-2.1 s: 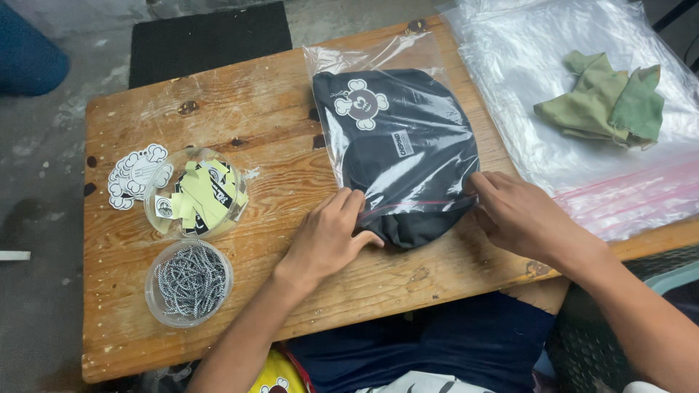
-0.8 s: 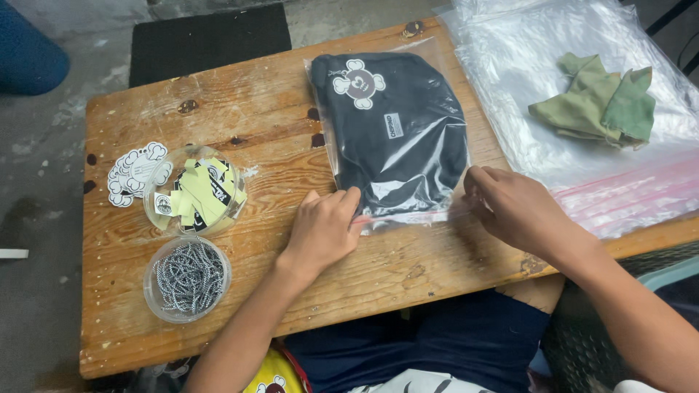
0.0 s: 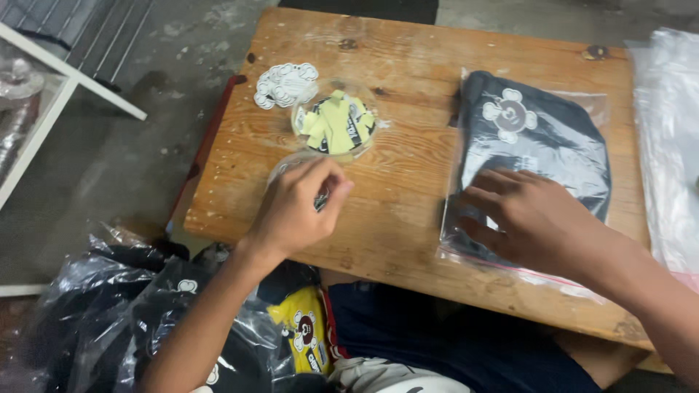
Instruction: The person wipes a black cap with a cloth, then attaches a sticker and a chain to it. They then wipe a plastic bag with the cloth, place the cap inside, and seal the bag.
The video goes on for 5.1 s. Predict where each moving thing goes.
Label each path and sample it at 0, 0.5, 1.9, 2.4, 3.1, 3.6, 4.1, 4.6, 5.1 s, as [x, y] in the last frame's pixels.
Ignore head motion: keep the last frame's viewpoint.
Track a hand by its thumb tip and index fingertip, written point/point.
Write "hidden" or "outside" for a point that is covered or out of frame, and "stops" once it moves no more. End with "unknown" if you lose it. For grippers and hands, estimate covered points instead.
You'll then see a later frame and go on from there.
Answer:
clear zip bag: [530, 180] [530, 180] [539, 176] [537, 166] [527, 173] [536, 170] stops
black rectangular logo sticker: hidden hidden [594, 310] [529, 165] [527, 164] [535, 163] [535, 165] stops
left hand: [347, 181]/[338, 190] [313, 124]/[321, 128] [507, 248]/[532, 246] [540, 248]/[558, 239] [502, 256]/[513, 236] [514, 255]/[513, 233] [505, 257]/[508, 236] [507, 261]/[508, 239] [509, 262]/[510, 240]
right hand: [461, 219]/[456, 207] [335, 147]/[341, 118] [642, 350]/[633, 337] [487, 233]/[515, 179] [599, 301]/[621, 288] [626, 281]/[635, 289] [619, 283]/[631, 294] [611, 288]/[628, 290] [607, 284]/[621, 290]

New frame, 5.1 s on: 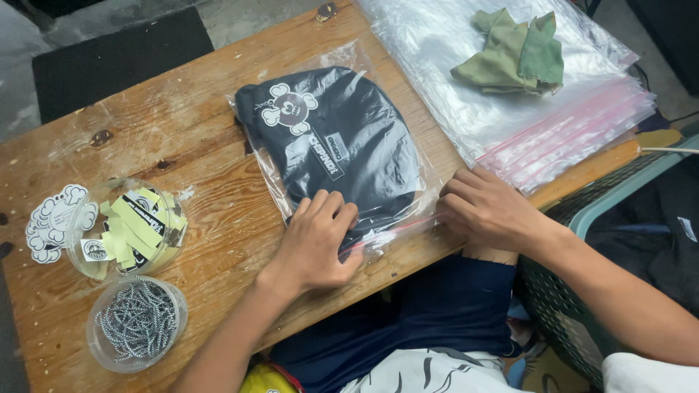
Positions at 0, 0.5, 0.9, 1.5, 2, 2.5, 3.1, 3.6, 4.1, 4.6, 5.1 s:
right hand: [438, 211]/[449, 209] [437, 208]/[450, 212] [432, 215]/[447, 218] [424, 222]/[438, 224] [421, 227]/[431, 226] [423, 232]/[425, 225] [417, 229]/[423, 226] [412, 234]/[419, 230] [406, 237]/[417, 236] [402, 237]/[413, 238] [391, 239]/[406, 239]

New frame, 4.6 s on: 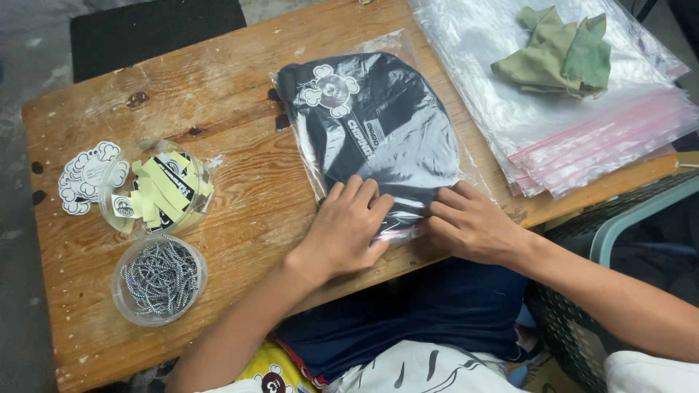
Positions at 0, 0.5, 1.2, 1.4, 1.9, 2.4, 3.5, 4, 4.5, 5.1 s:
black cap with tag: [374, 136] [375, 135] [374, 130] [374, 130] [372, 127] [370, 125] stops
left hand: [384, 238]/[382, 212] [380, 244]/[383, 209] [379, 234]/[379, 205] [374, 234]/[377, 202] [371, 233]/[377, 197] [372, 229]/[376, 193] [369, 227]/[375, 191] [366, 229]/[376, 190] [364, 244]/[377, 194] [364, 246]/[379, 193]
right hand: [428, 224]/[438, 227] [417, 225]/[432, 228] [407, 225]/[423, 219] [410, 226]/[424, 224] [403, 223]/[413, 222] [398, 226]/[406, 220] [392, 227]/[407, 223] [385, 233]/[395, 221] [388, 229]/[398, 219] [385, 223]/[391, 221]

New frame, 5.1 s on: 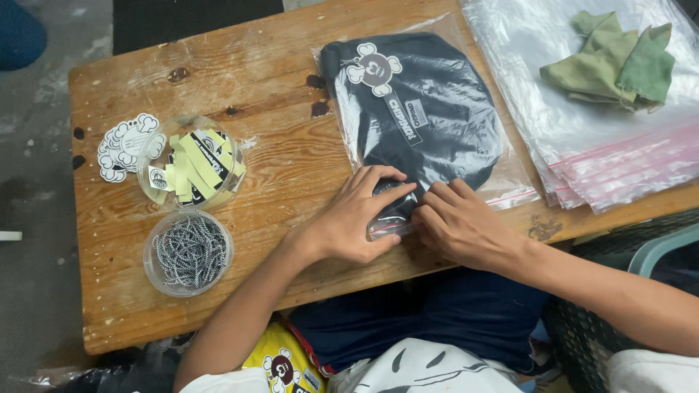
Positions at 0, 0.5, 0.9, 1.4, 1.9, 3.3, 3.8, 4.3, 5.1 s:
black cap with tag: [414, 117] [415, 118] [415, 118] [415, 117] [401, 142] [412, 184] [421, 185] [420, 186] [422, 193]
clear zip bag: [418, 121] [419, 122] [419, 123] [419, 121] [403, 154] [414, 195] [421, 194] [422, 195] [422, 200]
black rectangular logo sticker: [404, 121] [405, 121] [405, 122] [404, 119] [388, 138] hidden hidden hidden hidden
left hand: [394, 242]/[414, 190] [394, 243]/[416, 188] [394, 245]/[416, 189] [393, 247]/[414, 190] [403, 227]/[414, 191] [423, 183]/[419, 127] [422, 193]/[414, 132] [421, 195]/[412, 133] [425, 205]/[414, 142]
right hand: [418, 221]/[423, 219] [408, 227]/[423, 221] [408, 229]/[419, 221] [401, 229]/[410, 220] [395, 72]/[403, 33] [408, 232]/[417, 146] [404, 243]/[412, 150] [403, 241]/[415, 151] [417, 259]/[427, 181]

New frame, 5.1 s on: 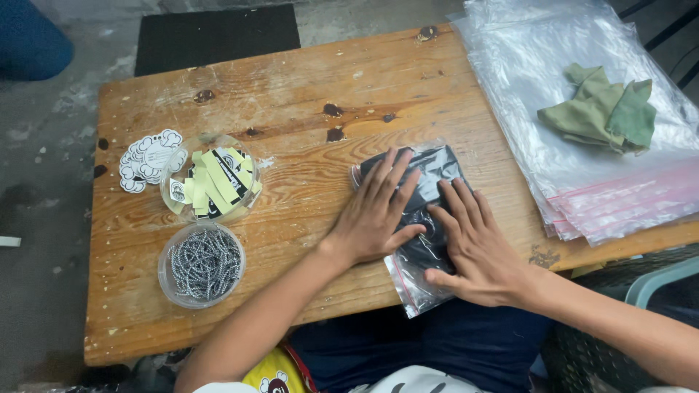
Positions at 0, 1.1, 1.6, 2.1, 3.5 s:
black cap with tag: [426, 218] [433, 225] [434, 224] [435, 227] [440, 231]
clear zip bag: [426, 225] [430, 230] [432, 228] [433, 231] [438, 234]
left hand: [429, 229]/[421, 170] [433, 250]/[415, 234] stops
right hand: [420, 281]/[431, 207] [353, 165]/[361, 169] [351, 170]/[364, 173] [359, 179]/[369, 174] [365, 186]/[370, 174]

